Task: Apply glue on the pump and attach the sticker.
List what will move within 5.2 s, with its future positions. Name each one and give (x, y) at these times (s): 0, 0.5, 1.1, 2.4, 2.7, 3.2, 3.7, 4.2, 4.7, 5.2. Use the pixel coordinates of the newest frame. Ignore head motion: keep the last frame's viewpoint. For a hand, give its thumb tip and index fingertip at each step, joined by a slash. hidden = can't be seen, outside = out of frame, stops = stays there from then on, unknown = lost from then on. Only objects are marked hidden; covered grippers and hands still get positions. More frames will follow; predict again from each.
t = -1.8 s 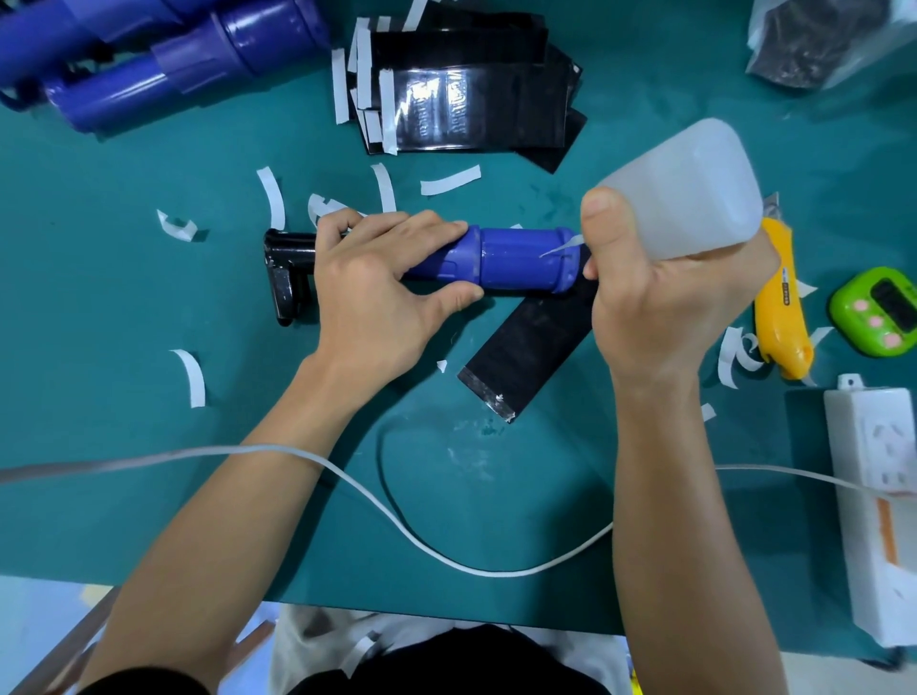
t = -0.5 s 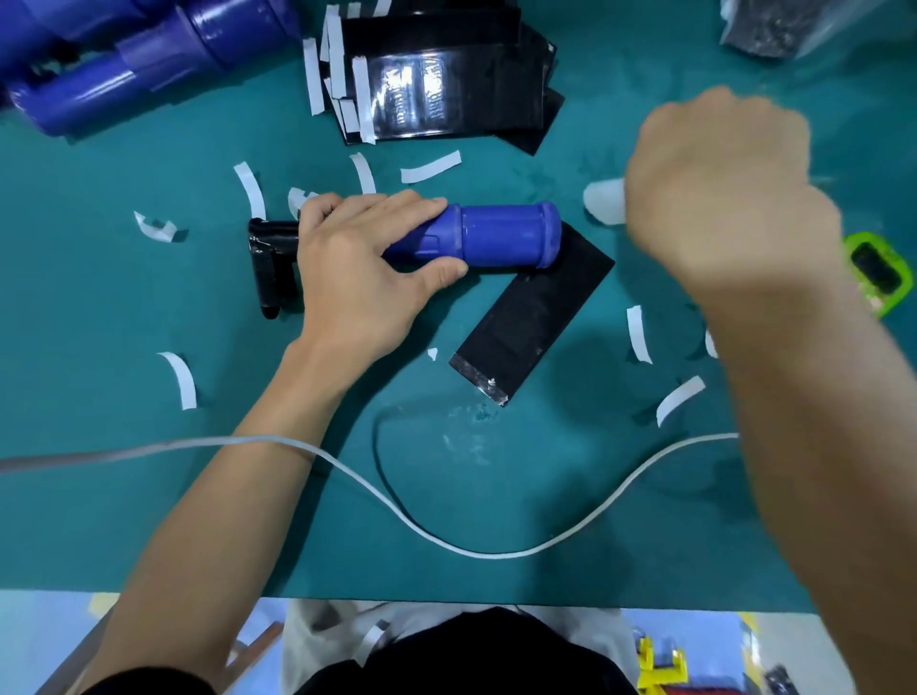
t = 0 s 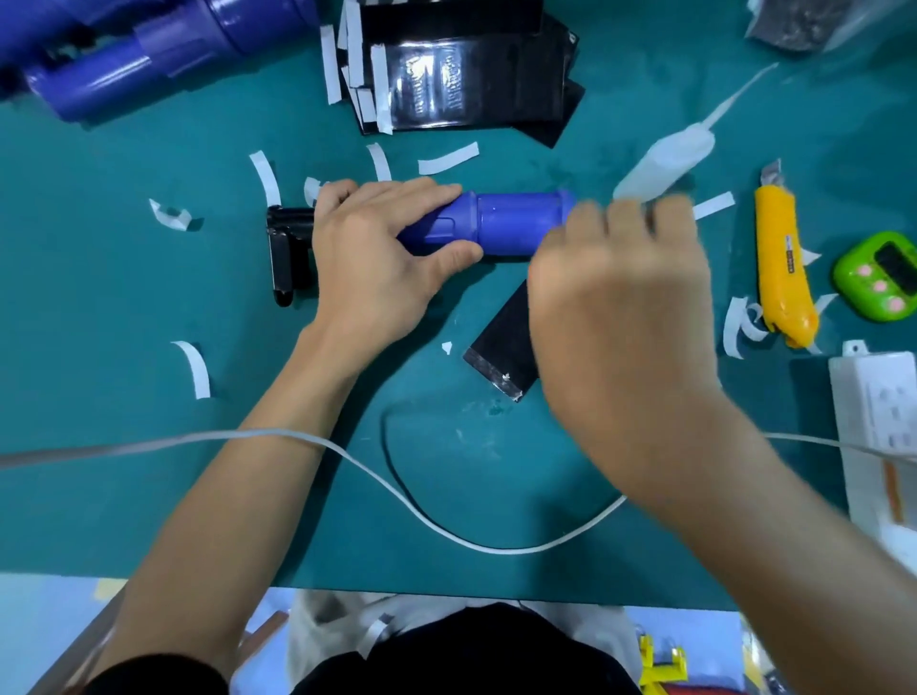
black ProTaper sticker: (509, 341) (557, 319) (534, 265) (517, 275) (516, 286) (517, 309) stops
left hand: (480, 246)/(453, 192) (475, 229)/(449, 182) (480, 257)/(493, 262) (486, 209)/(458, 179) (448, 229)/(449, 159) (446, 251)/(442, 191) (434, 234)/(439, 195) stops
right hand: (607, 277)/(579, 296) (578, 340)/(558, 358) (556, 257)/(552, 256) (553, 210)/(574, 235) (589, 195)/(595, 207) (567, 241)/(563, 237) (562, 244)/(552, 250) (561, 235)/(554, 242) (557, 221)/(551, 228) (559, 220)/(554, 222)

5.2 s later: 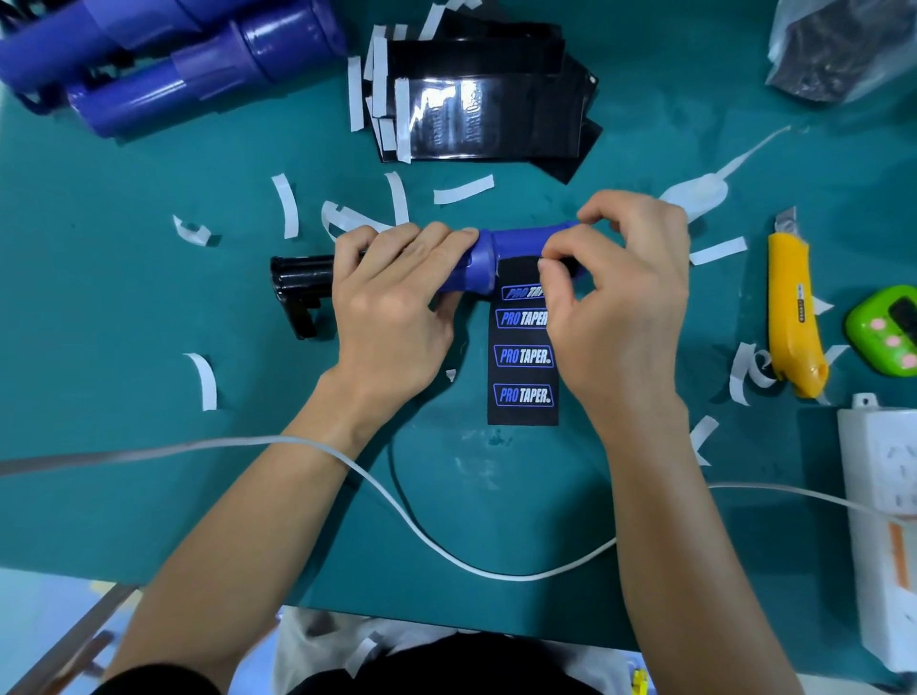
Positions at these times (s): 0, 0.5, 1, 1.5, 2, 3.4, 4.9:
blue and black hand pump: (436, 267) (437, 267) (437, 271) (417, 282) (416, 282) (418, 279) (417, 288)
black ProTaper sticker: (523, 341) (523, 342) (524, 346) (514, 365) (516, 368) (514, 366) (511, 374)
left hand: (443, 258)/(454, 233) (439, 258)/(455, 233) (480, 287)/(466, 244) (484, 264)/(472, 240) (483, 265)/(475, 243) (463, 255)/(467, 221) (459, 304)/(467, 280)
right hand: (569, 258)/(564, 260) (552, 261)/(559, 216) (553, 263)/(557, 225) (533, 280)/(541, 236) (533, 281)/(542, 237) (539, 280)/(538, 244) (533, 289)/(543, 252)

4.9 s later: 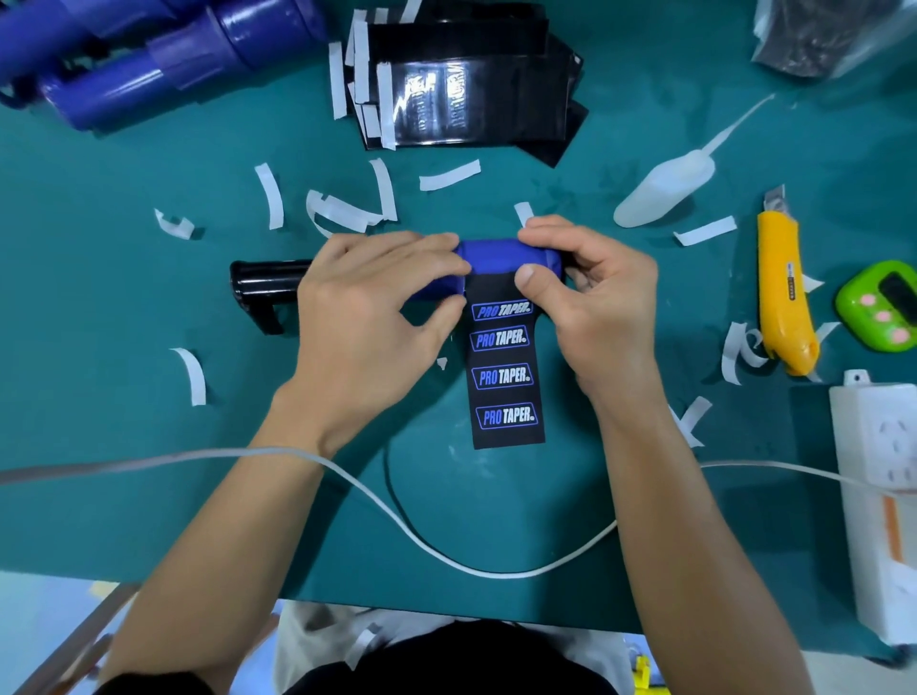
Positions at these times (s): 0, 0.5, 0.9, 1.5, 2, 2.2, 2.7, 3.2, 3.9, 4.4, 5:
blue and black hand pump: (404, 274) (404, 280) (402, 280) (402, 260) (400, 259) (403, 263) (389, 224) (425, 274) (498, 348) (582, 358) (523, 292)
black ProTaper sticker: (503, 360) (505, 368) (504, 367) (497, 343) (494, 339) (500, 336) (491, 239) (514, 244) (541, 245) (559, 267) (445, 251)
left hand: (447, 289)/(455, 265) (470, 283)/(475, 206) (459, 274)/(457, 218) (448, 282)/(424, 210) (456, 282)/(426, 225) (460, 285)/(430, 227) (427, 237)/(391, 186) (461, 276)/(455, 249) (515, 279)/(538, 377) (511, 317)/(548, 308) (472, 310)/(425, 210)
right hand: (522, 272)/(531, 234) (519, 283)/(526, 245) (515, 277)/(523, 236) (535, 266)/(532, 217) (526, 271)/(526, 239) (567, 237)/(588, 226) (515, 297)/(505, 280) (534, 284)/(531, 263) (573, 244)/(544, 226) (583, 242)/(559, 262) (535, 337)/(522, 249)

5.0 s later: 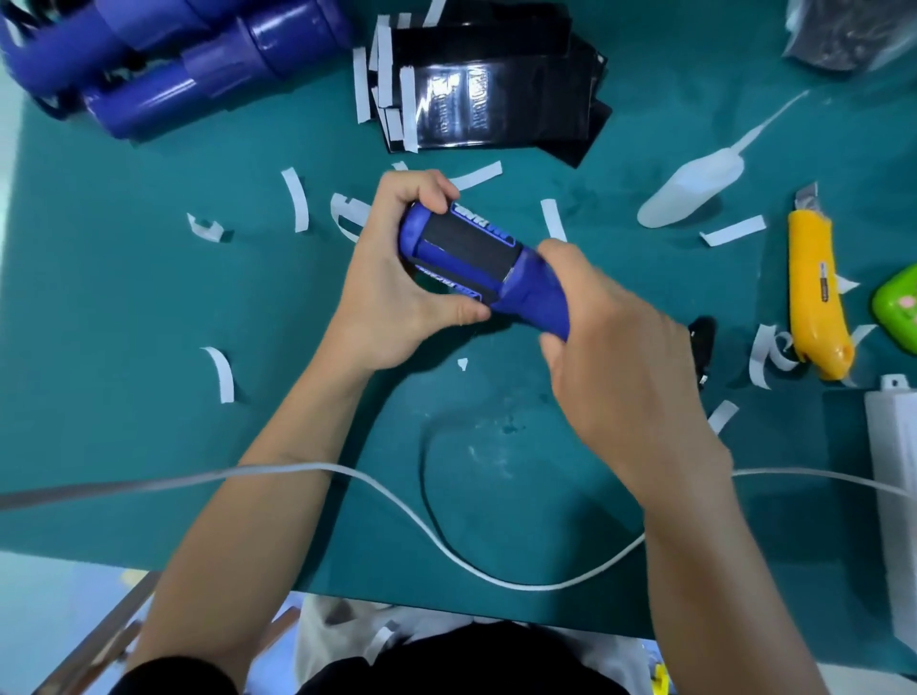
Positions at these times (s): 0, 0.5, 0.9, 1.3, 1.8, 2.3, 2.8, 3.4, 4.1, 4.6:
blue and black hand pump: (545, 294) (586, 299) (589, 289) stops
black ProTaper sticker: (467, 254) (500, 285) (499, 280) (498, 278) (503, 275) (504, 276) (503, 281) (495, 284) stops
left hand: (492, 312)/(447, 213) (511, 330)/(470, 280) (519, 306)/(467, 279) (496, 308)/(467, 278) (487, 297)/(466, 287) (485, 296)/(468, 285) (481, 292)/(466, 281) (474, 275)/(481, 235) (493, 319)/(499, 245) (493, 317)/(500, 249)
right hand: (556, 340)/(543, 251) (550, 321)/(559, 262) (517, 312)/(534, 314) (523, 299)/(535, 312) (526, 290)/(539, 304) (528, 290)/(544, 303) (524, 293)/(560, 301) (530, 294)/(565, 302) (569, 292)/(552, 286) (858, 261)/(832, 239)

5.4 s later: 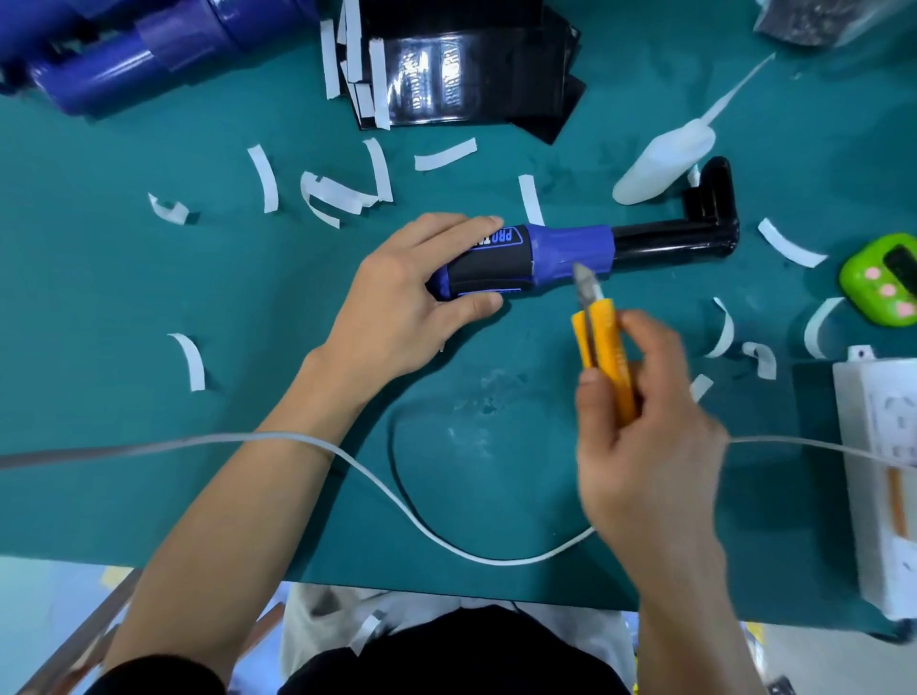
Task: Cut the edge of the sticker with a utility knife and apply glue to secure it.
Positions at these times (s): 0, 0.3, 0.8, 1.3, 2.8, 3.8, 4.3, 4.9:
yellow utility knife: (609, 358) (570, 353) (556, 350) (558, 346) (555, 350) (553, 355) (569, 378) (634, 324)
right hand: (596, 369)/(612, 325) (561, 362)/(578, 313) (548, 356)/(569, 309) (553, 353)/(578, 298) (550, 352)/(569, 297) (554, 353)/(570, 298) (562, 375)/(573, 331) (605, 312)/(643, 242)

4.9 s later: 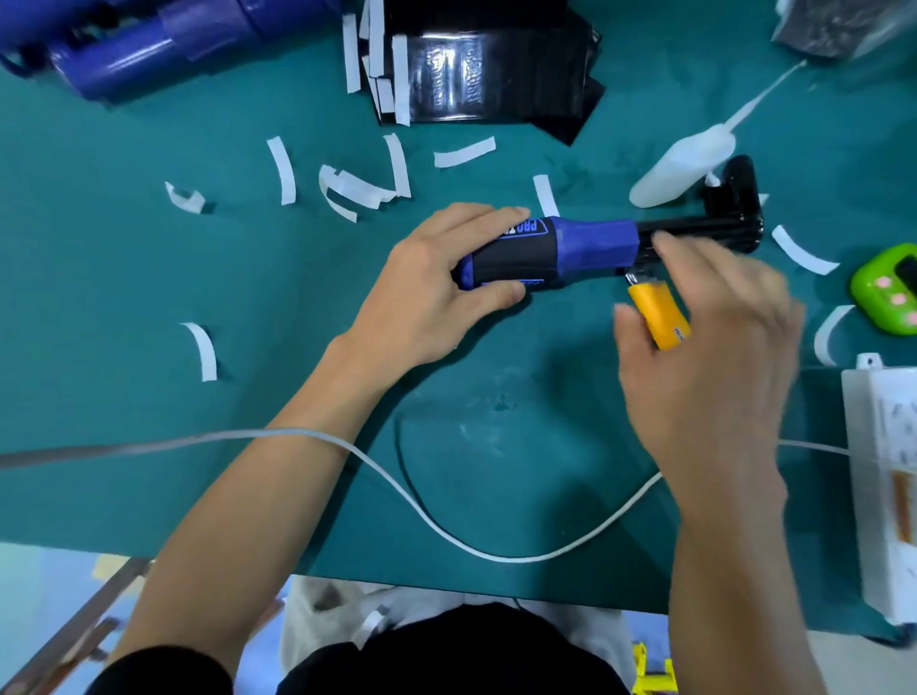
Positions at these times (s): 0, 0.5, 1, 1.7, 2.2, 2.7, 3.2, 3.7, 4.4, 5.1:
blue and black hand pump: (608, 245) (604, 248) (606, 245) (604, 248) (603, 250) (603, 245) (594, 242) (588, 241) (599, 242) (602, 235)
translucent glue bottle with long nozzle: (685, 165) (685, 165) (685, 165) (685, 165) (685, 165) (685, 165) (666, 203) (657, 214) (716, 230) (606, 277)
yellow utility knife: (666, 322) (694, 347) stops
left hand: (516, 288)/(516, 218) (510, 271)/(511, 206) (504, 264)/(512, 211) (485, 252)/(511, 211) (501, 283)/(515, 206) (492, 282)/(510, 207) (491, 282)/(508, 206) (501, 284)/(499, 214) (498, 276)/(499, 210) (500, 274)/(500, 206)
right hand: (623, 312)/(662, 244) (526, 274)/(552, 220) (533, 253)/(551, 216) (543, 234)/(552, 219) (543, 229)/(548, 221) (685, 183)/(763, 80) (646, 209)/(704, 154) (634, 242)/(656, 181) (638, 236)/(643, 227) (548, 251)/(571, 239)

